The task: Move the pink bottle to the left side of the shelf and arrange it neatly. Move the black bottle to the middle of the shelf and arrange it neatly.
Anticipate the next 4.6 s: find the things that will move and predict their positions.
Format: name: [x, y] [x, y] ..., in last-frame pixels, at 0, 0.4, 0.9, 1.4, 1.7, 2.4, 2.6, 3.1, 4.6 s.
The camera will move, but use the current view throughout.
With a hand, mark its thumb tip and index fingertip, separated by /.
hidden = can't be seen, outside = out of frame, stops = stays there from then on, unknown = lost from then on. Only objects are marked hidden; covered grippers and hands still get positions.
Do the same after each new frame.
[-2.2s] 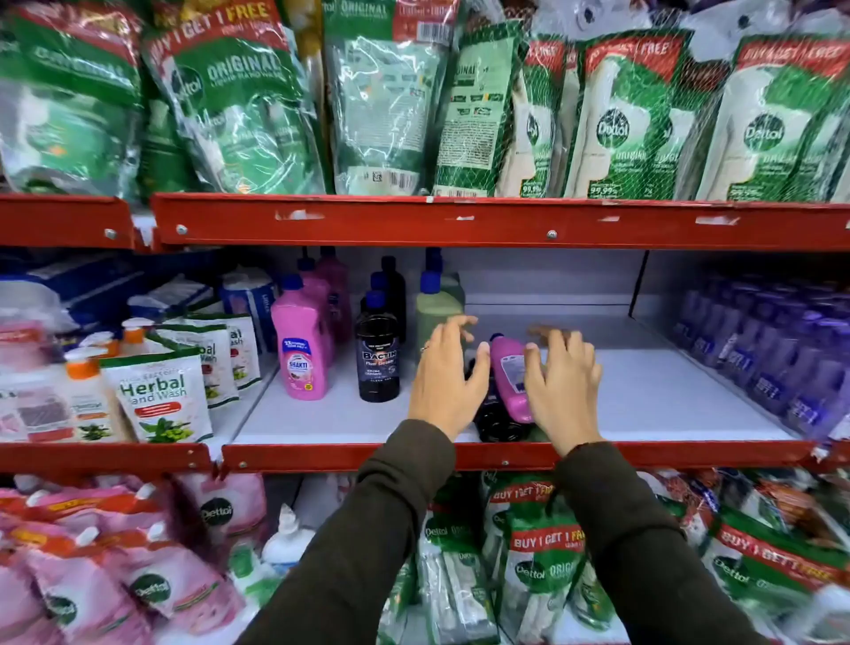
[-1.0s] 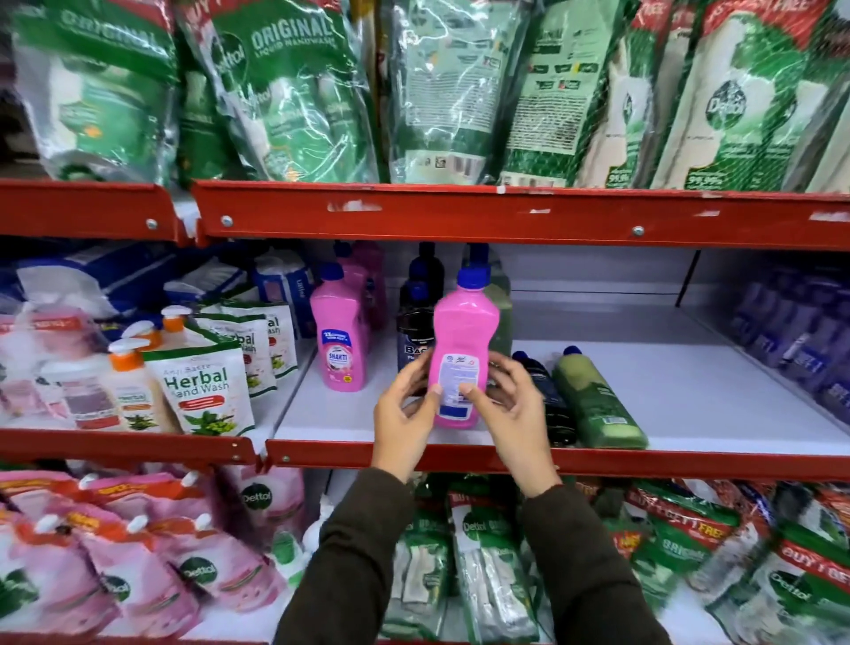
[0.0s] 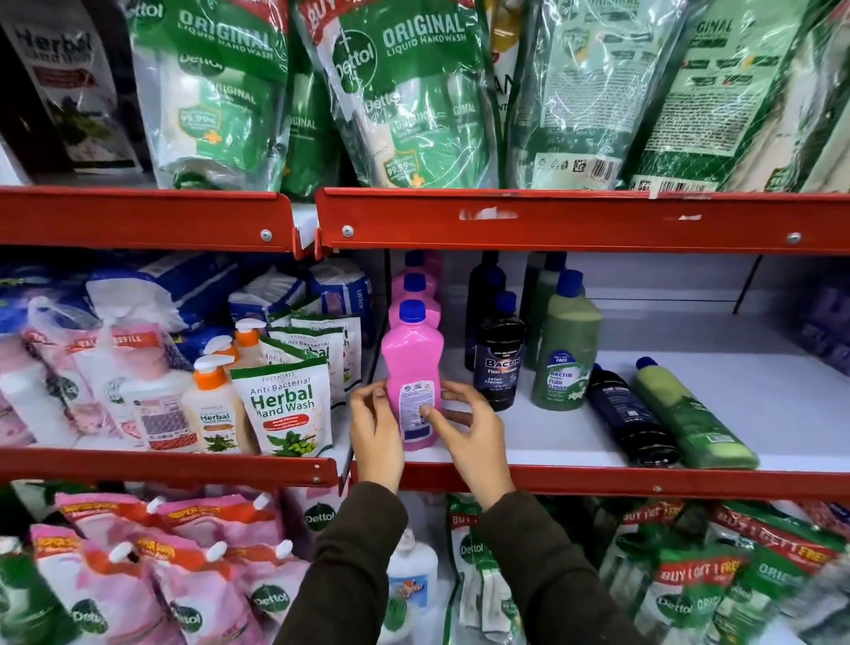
black bottle with blue cap: [630, 416] [630, 416] [630, 416] [630, 416] [622, 410] [638, 390] [561, 385] [514, 386] [509, 382]
left hand: [378, 391]/[386, 389] [401, 402]/[398, 367] [386, 397]/[381, 381] [580, 402]/[575, 387] [636, 409]/[603, 421] [628, 422]/[612, 387] [550, 420]/[531, 386] [486, 406]/[487, 384] [571, 404]/[559, 391]
right hand: [426, 408]/[437, 383] [414, 430]/[432, 396] [440, 414]/[444, 378] [660, 419]/[651, 404] [656, 423]/[648, 421] [649, 421]/[661, 387] [578, 418]/[589, 382] [525, 417]/[540, 381] [623, 407]/[620, 377]

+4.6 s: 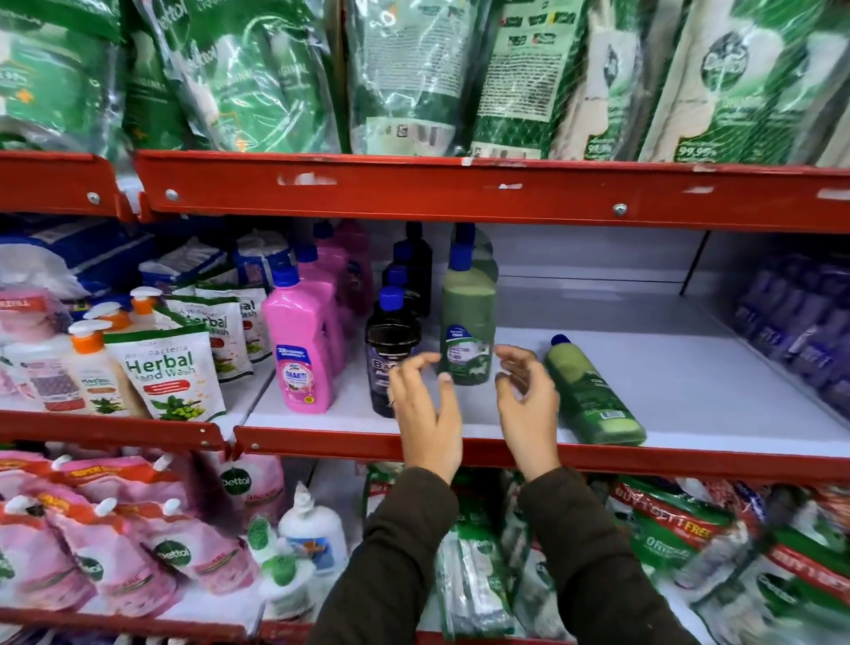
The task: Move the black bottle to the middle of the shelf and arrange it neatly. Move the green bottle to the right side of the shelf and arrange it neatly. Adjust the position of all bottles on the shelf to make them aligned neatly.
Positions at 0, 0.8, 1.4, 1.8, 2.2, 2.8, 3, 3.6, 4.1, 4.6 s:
black bottle with blue cap: [392, 354] [392, 354] [392, 354] [392, 354] [392, 354] [392, 354] [392, 354] [392, 354] [385, 367] [378, 373]
green bottle with blue cap: [594, 392] [571, 354] [477, 351] [484, 346] [475, 350] [476, 354] [478, 362] stops
left hand: [442, 376]/[436, 364] [554, 395]/[541, 351] [450, 383]/[443, 353] [453, 374]/[456, 376] [443, 365]/[447, 343] [427, 364]/[451, 353] [427, 378]/[453, 368] [345, 380]/[355, 351] [319, 363]/[353, 344] [288, 390]/[317, 358]
right hand: [501, 381]/[494, 351] [578, 391]/[601, 353] [480, 395]/[508, 357] [464, 406]/[498, 347] [485, 392]/[487, 360] [522, 379]/[506, 366] [529, 391]/[512, 378] [405, 406]/[410, 369] [415, 382]/[418, 358] [401, 412]/[394, 385]

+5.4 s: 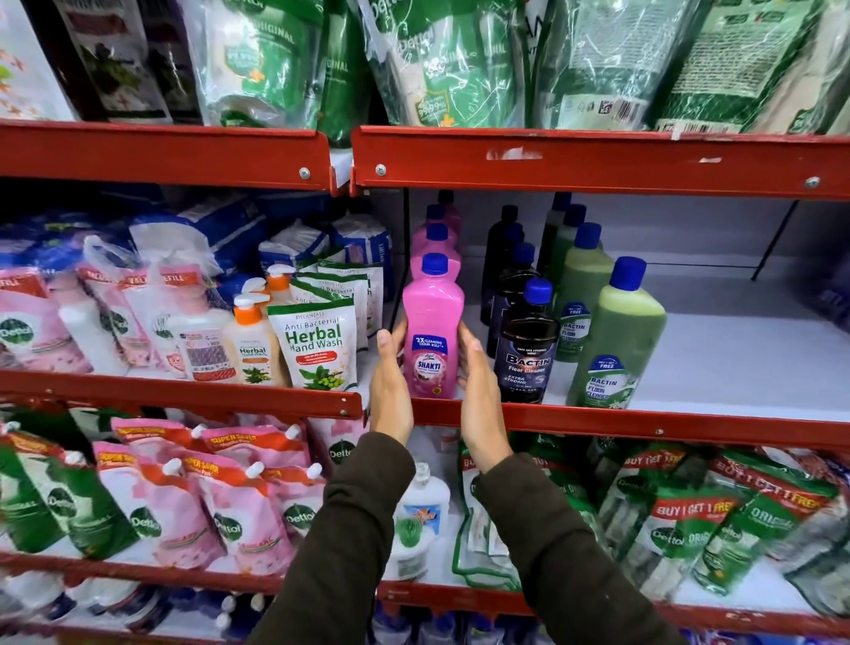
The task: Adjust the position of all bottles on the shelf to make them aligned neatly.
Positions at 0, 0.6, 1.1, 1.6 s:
left hand: [384, 334]/[412, 319] [391, 356]/[380, 331] [499, 371]/[496, 349] [504, 389]/[492, 368]
right hand: [471, 341]/[457, 321] [509, 371]/[501, 348] [544, 374]/[547, 351] [619, 392]/[629, 363]

